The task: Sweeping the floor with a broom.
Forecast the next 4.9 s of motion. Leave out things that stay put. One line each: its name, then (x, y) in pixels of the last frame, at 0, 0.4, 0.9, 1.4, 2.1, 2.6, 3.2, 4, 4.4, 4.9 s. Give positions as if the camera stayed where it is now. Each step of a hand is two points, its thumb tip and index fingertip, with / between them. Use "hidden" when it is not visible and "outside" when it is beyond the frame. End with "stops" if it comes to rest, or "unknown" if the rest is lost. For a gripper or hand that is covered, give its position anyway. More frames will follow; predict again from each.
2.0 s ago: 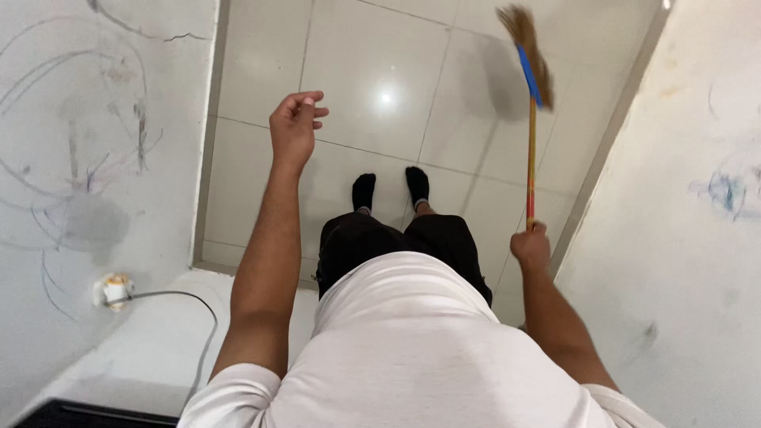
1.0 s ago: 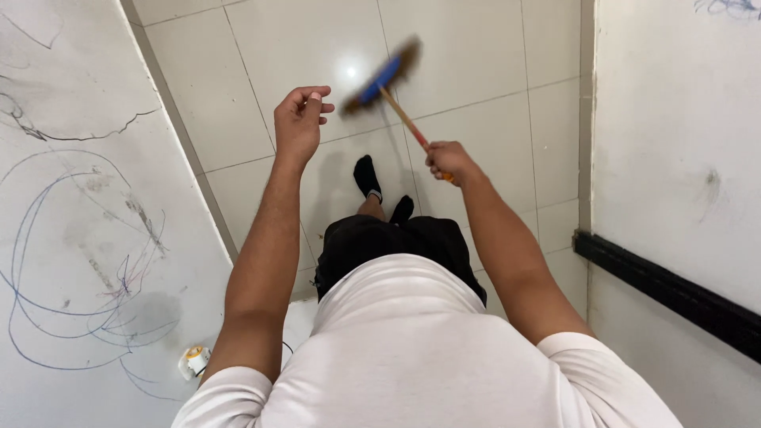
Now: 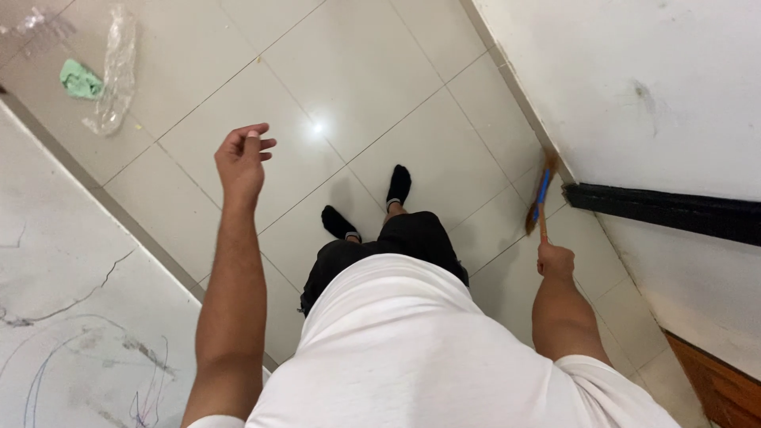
broom with blue head and colorful handle: (542, 220) (544, 179) (452, 80) (560, 119) (335, 81) outside outside outside outside outside
left hand: (253, 134)/(264, 131) (321, 86)/(329, 84) (368, 58)/(376, 58) (340, 58)/(348, 56) (242, 14)/(254, 15) outside outside outside outside outside
right hand: (540, 241)/(539, 255) (532, 184)/(535, 188) (492, 131)/(488, 133) (583, 142)/(587, 155) (390, 116)/(389, 121) (481, 50)/(476, 43) outside/(432, 4) outside outside outside

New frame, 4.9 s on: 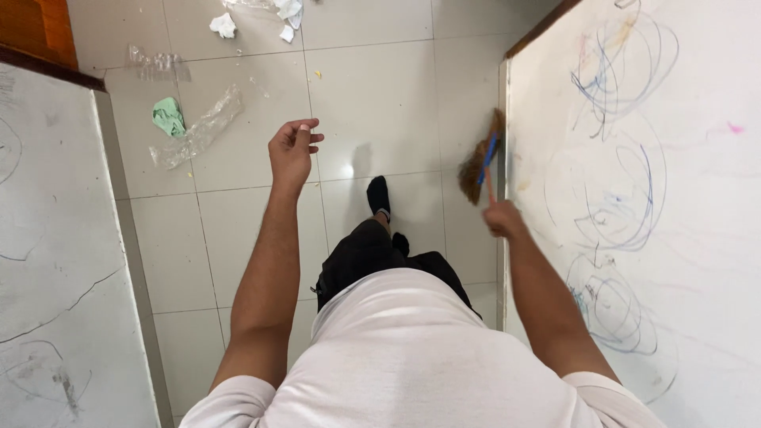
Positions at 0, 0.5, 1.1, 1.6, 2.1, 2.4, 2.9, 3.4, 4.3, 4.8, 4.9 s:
broom with blue head and colorful handle: (489, 181) (368, 105) (515, 78) outside outside outside outside outside outside outside outside
left hand: (304, 125)/(315, 123) (270, 53)/(283, 52) (259, 10)/(271, 9) outside outside outside outside outside outside outside outside
right hand: (486, 213)/(492, 217) (411, 145)/(409, 148) (521, 100)/(524, 107) (452, 32)/(446, 33) outside outside outside outside outside outside outside

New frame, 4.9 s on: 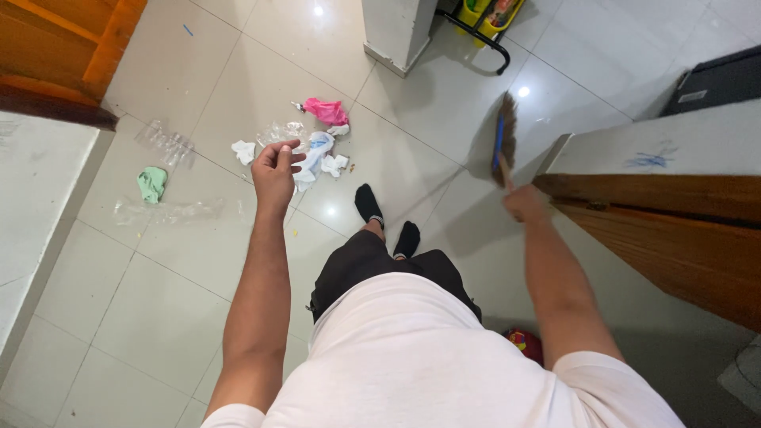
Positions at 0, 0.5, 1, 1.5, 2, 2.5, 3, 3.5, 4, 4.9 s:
broom with blue head and colorful handle: (505, 172) (377, 134) (468, 92) (388, 97) (353, 64) (304, 40) (350, 228) (346, 171) (305, 144) (372, 352)
crumpled pink plastic bag: (326, 112) (326, 112) (326, 112) (326, 112) (326, 112) (326, 112) (326, 112) (326, 112) (292, 59) (286, 48)
white and blue plastic bag: (314, 153) (314, 153) (314, 153) (314, 153) (314, 153) (314, 153) (314, 153) (314, 153) (249, 66) (249, 2)
crumpled clear plastic wrapper: (281, 134) (281, 134) (281, 134) (281, 134) (281, 134) (281, 134) (281, 134) (281, 134) (195, 125) (205, 70)
crumpled white tissue: (339, 131) (339, 131) (339, 131) (339, 131) (339, 131) (339, 131) (339, 131) (339, 131) (305, 81) (303, 78)
left hand: (286, 147)/(296, 144) (247, 105)/(258, 103) (243, 90)/(254, 87) (223, 129)/(232, 122) (226, 169)/(234, 161) (248, 196)/(253, 187) (262, 214)/(265, 205) (284, 330)/(283, 319) (302, 382)/(301, 371) outside/(319, 419)
right hand: (506, 198)/(515, 207) (413, 167)/(414, 175) (518, 132)/(518, 137) (404, 121)/(403, 106) (382, 81)/(388, 87) (406, 89)/(392, 85) (395, 194)/(390, 191) (380, 139)/(376, 135) (360, 154)/(371, 154) (394, 313)/(394, 305)

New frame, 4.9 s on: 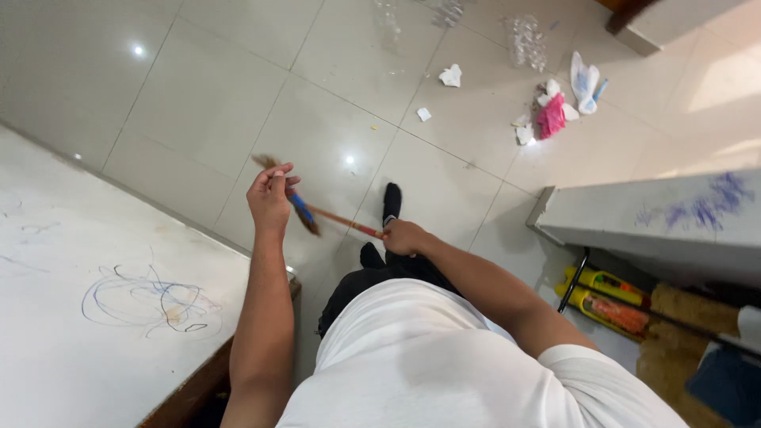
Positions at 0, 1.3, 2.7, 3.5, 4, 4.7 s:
broom with blue head and colorful handle: (335, 218) (326, 69) (274, 0) (224, 36) outside outside
left hand: (278, 172)/(287, 167) (195, 64)/(204, 60) (38, 6)/(53, 5) outside outside outside
right hand: (385, 237)/(385, 237) (371, 113)/(373, 110) (298, 65)/(306, 64) (272, 50)/(271, 50) outside outside

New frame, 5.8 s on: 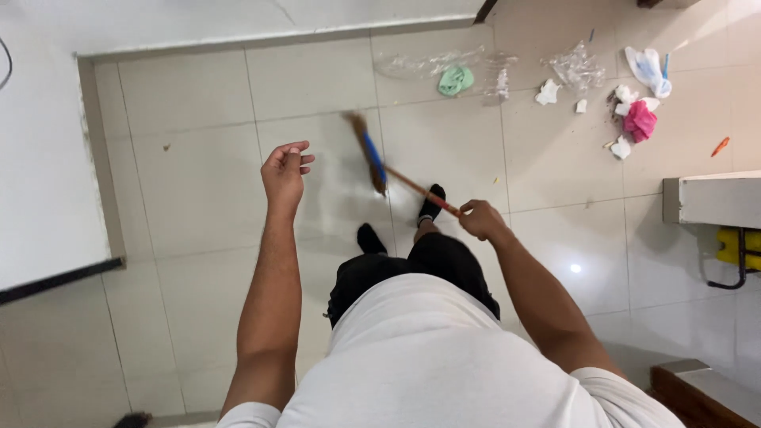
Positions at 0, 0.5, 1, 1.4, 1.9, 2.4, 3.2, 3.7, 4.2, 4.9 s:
broom with blue head and colorful handle: (407, 182) (533, 127) (595, 76) (592, 37) (564, 28) (530, 81) (509, 91) (526, 88) (602, 59) outside
light green cloth: (455, 81) (455, 81) (455, 81) (455, 81) (455, 81) (455, 81) (454, 73) (488, 77) (550, 37) (593, 48)
clear ribbed plastic tray: (499, 77) (499, 77) (532, 58) (547, 38) (565, 16) (555, 34) stops
left hand: (294, 150)/(304, 146) (363, 73)/(371, 72) (424, 23)/(430, 26) outside (516, 0)/(512, 4) (491, 65)/(489, 65) (466, 88)/(472, 76) (506, 54)/(502, 50) outside outside
right hand: (461, 216)/(462, 211) (561, 153)/(564, 155) (638, 115)/(637, 121) (603, 88)/(606, 91) (570, 66)/(571, 74) (528, 86)/(535, 87) (505, 101)/(512, 93) (523, 91)/(527, 91) (593, 57)/(587, 65) outside

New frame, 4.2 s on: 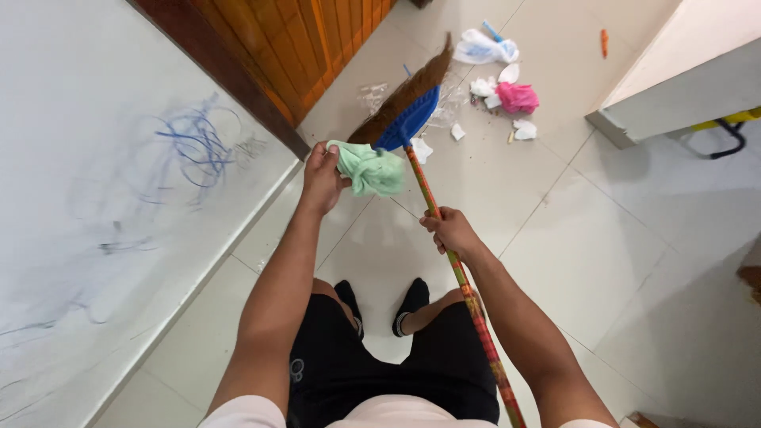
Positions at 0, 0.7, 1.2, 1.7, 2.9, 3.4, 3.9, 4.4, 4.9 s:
broom with blue head and colorful handle: (433, 208) (502, 225) (554, 251) (566, 229) (560, 298) (577, 274) (529, 280) (512, 286) (440, 358)
light green cloth: (370, 169) (420, 246) (401, 222) (414, 240) (453, 258) (432, 245) (453, 256) (388, 253) (254, 364)
left hand: (335, 146)/(341, 145) (420, 216)/(417, 205) (373, 220)/(439, 215) (367, 222)/(350, 215) (431, 338)/(449, 322) (386, 257)/(368, 227) (483, 264)/(457, 251) (397, 286)/(388, 271) outside/(210, 406)
right hand: (423, 218)/(425, 222) (462, 255)/(472, 222) (506, 284)/(519, 249) (536, 267)/(533, 230) (515, 336)/(519, 318) (531, 306)/(533, 296) (499, 303)/(497, 305) (518, 303)/(496, 282) (440, 374)/(426, 353)

